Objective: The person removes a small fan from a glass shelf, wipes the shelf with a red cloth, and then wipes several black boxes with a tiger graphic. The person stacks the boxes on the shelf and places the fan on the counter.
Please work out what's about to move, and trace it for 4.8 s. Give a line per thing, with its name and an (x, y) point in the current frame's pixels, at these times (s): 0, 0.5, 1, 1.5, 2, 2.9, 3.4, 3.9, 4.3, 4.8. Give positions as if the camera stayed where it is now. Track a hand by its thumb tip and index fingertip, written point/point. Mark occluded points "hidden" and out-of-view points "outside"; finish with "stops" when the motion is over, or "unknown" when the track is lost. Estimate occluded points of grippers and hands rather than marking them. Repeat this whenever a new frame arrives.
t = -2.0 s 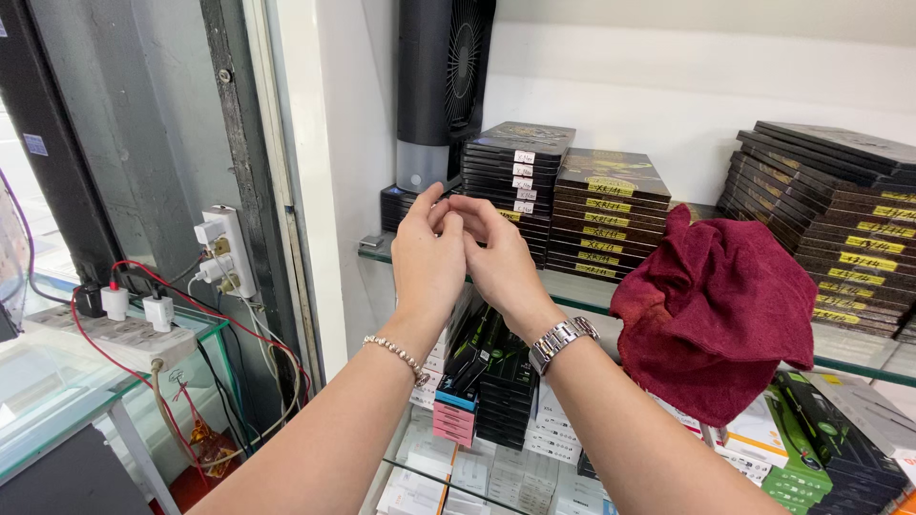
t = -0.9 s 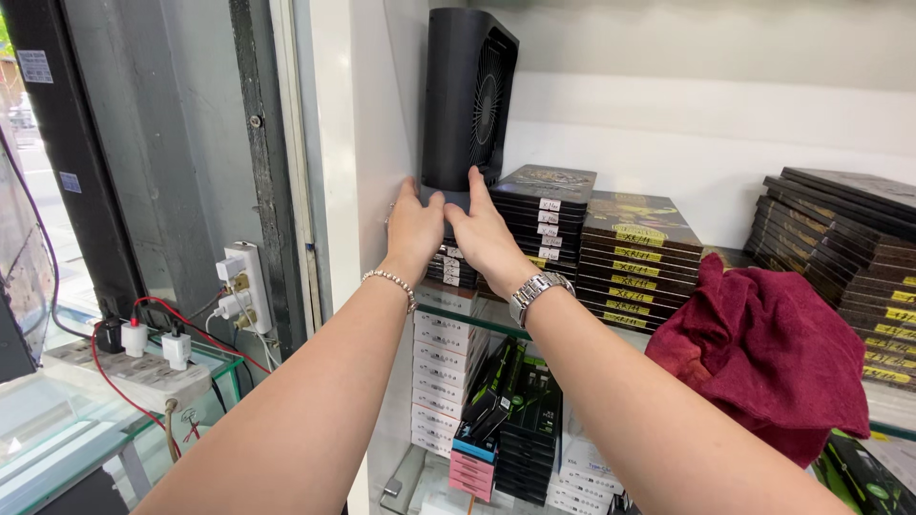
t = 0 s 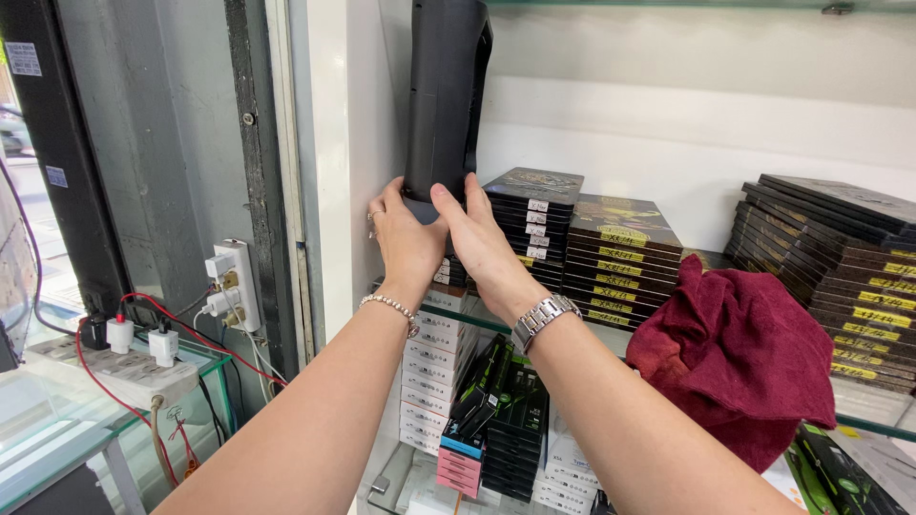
small black fan: (447, 97) (437, 119) (404, 215) (298, 396) outside outside outside outside outside outside
left hand: (449, 206)/(396, 177) (450, 224)/(392, 183) (428, 301)/(358, 257) (379, 448)/(291, 407) outside outside outside outside outside outside
right hand: (438, 188)/(473, 178) (449, 211)/(454, 188) (408, 295)/(429, 264) (358, 459)/(386, 423) outside outside outside outside outside outside

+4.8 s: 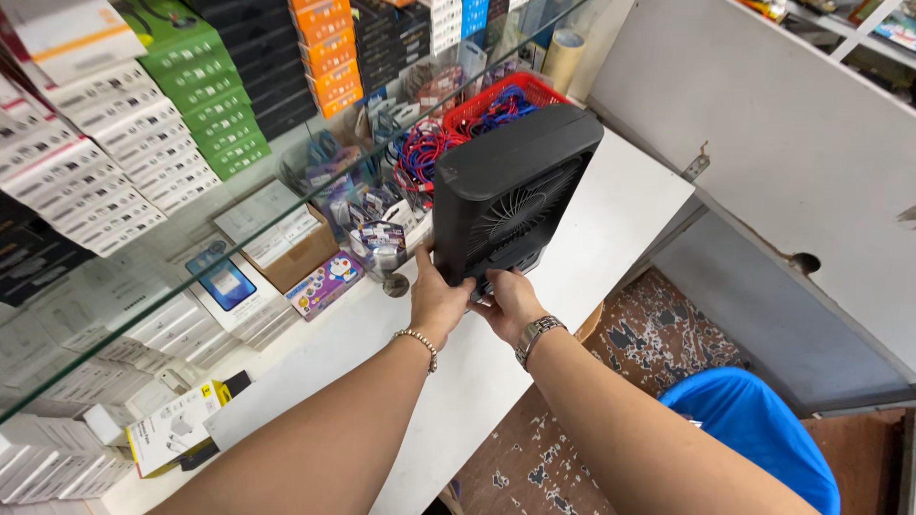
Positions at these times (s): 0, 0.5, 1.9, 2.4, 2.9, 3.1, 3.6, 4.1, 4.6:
small black fan: (508, 196) (502, 212) (510, 239) (510, 239) (510, 239) hidden hidden hidden hidden
left hand: (472, 283)/(436, 243) (475, 283)/(445, 252) (409, 268)/(407, 267) (192, 213)/(215, 210) outside unknown
right hand: (489, 275)/(489, 265) (484, 274)/(487, 263) (444, 279)/(438, 277) (254, 203)/(235, 204) outside outside unknown

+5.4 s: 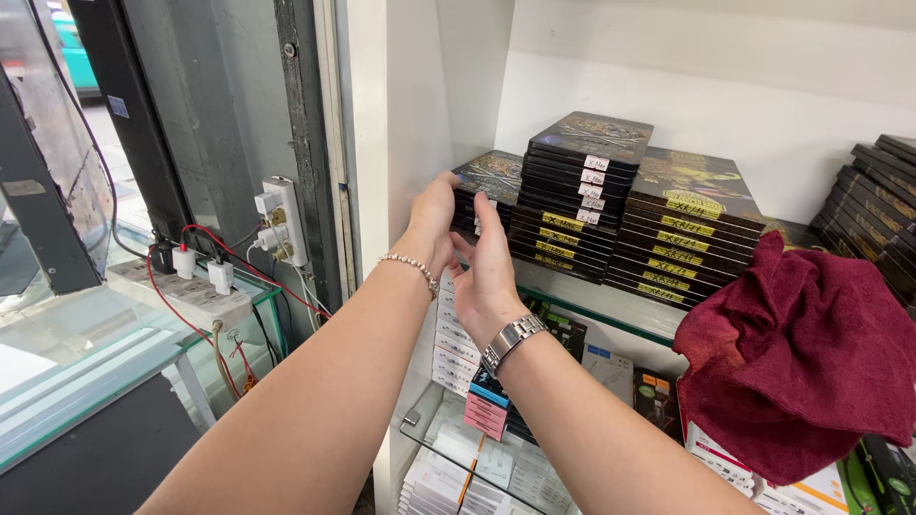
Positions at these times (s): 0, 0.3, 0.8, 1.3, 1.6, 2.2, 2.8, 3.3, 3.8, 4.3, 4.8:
short stack of black tiger boxes: (487, 189) (491, 194) (492, 161) (469, 205) (417, 240) (399, 316) (480, 439) outside outside outside outside
left hand: (453, 176)/(466, 193) (456, 168)/(464, 178) (482, 148)/(474, 172) (456, 194)/(447, 219) (395, 219)/(356, 255) (366, 268)/(398, 302) (449, 338)/(481, 368) (617, 503)/outside outside outside (650, 508)/(614, 497)
right hand: (482, 199)/(470, 202) (511, 203)/(488, 208) (527, 230)/(515, 232) (515, 222)/(492, 268) (464, 220)/(437, 270) (431, 336)/(415, 322) (517, 396)/(481, 412) outside outside outside outside

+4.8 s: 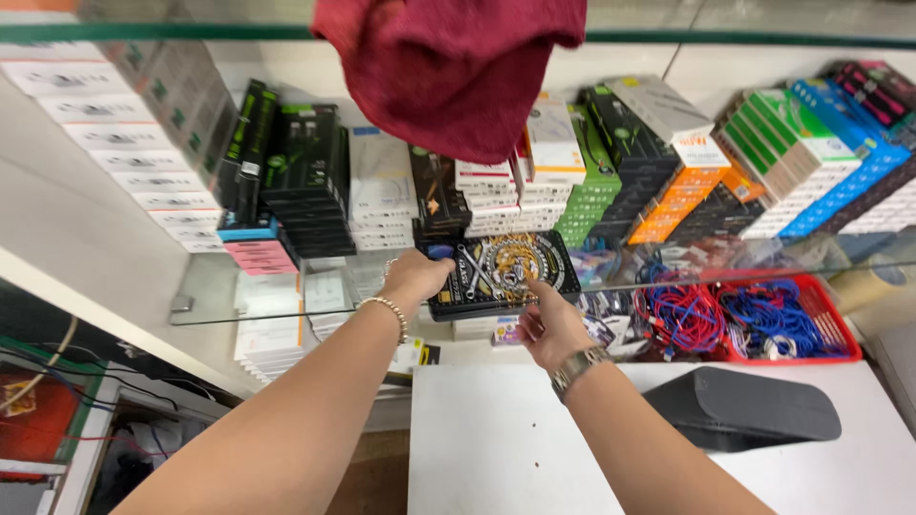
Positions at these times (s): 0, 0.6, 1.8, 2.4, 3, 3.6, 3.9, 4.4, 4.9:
short stack of black tiger boxes: (501, 272) (424, 283) stops
dark red cloth: (451, 69) (461, 20) outside (126, 125) outside (45, 77) outside (65, 42) (38, 102)
left hand: (455, 263)/(429, 271) outside/(313, 65) outside outside outside outside outside outside outside
right hand: (531, 274)/(525, 289) outside outside (44, 77)/outside outside outside outside outside outside

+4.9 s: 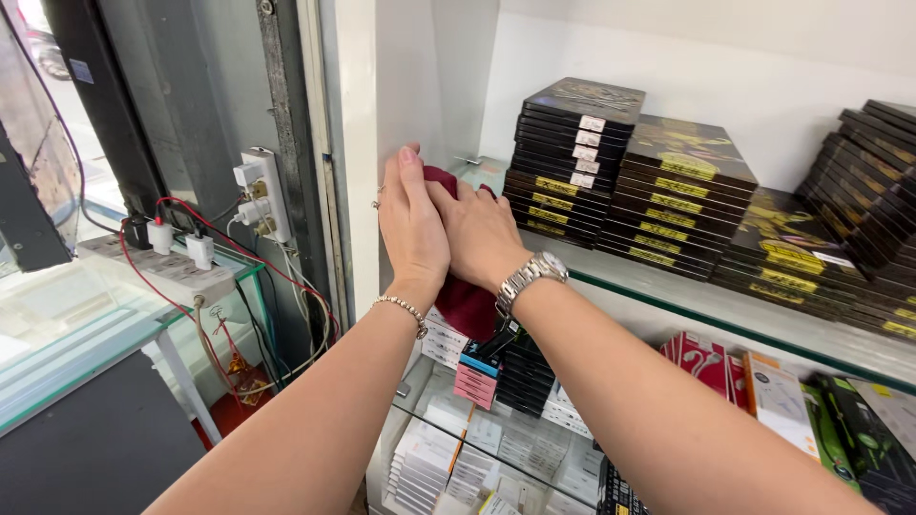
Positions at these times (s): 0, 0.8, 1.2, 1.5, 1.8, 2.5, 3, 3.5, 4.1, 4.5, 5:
dark red cloth: (458, 257) (568, 322) (627, 345) (796, 356) (661, 319) (485, 276) (414, 213) (423, 232) (427, 191) (423, 234) (388, 213)
left hand: (402, 155)/(418, 147) (519, 212)/(532, 200) (583, 210)/(594, 204) (576, 214)/(589, 206) (590, 217)/(599, 218) (439, 208)/(421, 190) (364, 196)/(372, 192) (355, 193)/(367, 187) (362, 193)/(372, 197) (380, 180)/(387, 182) (427, 153)/(426, 144)
right hand: (430, 238)/(421, 184) (560, 294)/(540, 252) (588, 296)/(590, 247) (761, 335)/(747, 275) (639, 326)/(618, 264) (479, 266)/(451, 202) (386, 229)/(430, 151) (421, 197)/(449, 159) (426, 172)/(455, 113) (407, 198)/(421, 164) (501, 212)/(503, 205)

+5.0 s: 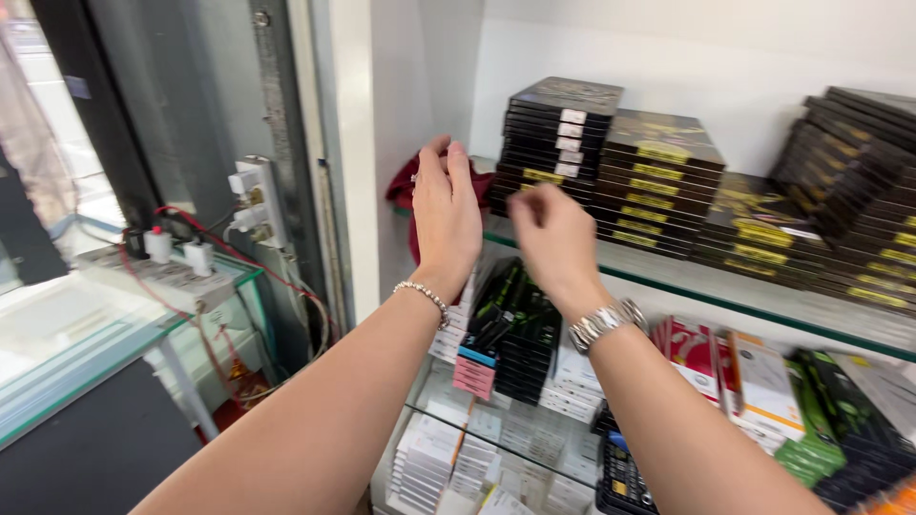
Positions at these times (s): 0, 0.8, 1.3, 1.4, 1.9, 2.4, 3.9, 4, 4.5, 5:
tall stack of black tiger boxes: (555, 143) (555, 143) (548, 161) (545, 164) (546, 175) (541, 197) (603, 412) (609, 442) outside outside
left hand: (453, 148)/(449, 142) (503, 162)/(493, 173) (465, 161)/(475, 216) (459, 171)/(469, 222) (449, 161)/(472, 226) (450, 134)/(506, 213) (467, 364)/(522, 371) (474, 377)/(529, 405) (572, 461)/(589, 486) (688, 495)/outside
right hand: (518, 203)/(519, 197) (573, 227)/(582, 213) (581, 242)/(579, 229) (592, 241)/(587, 229) (624, 200)/(596, 239) (631, 194)/(599, 239) (654, 417)/(633, 433) (667, 445)/(641, 447) outside outside

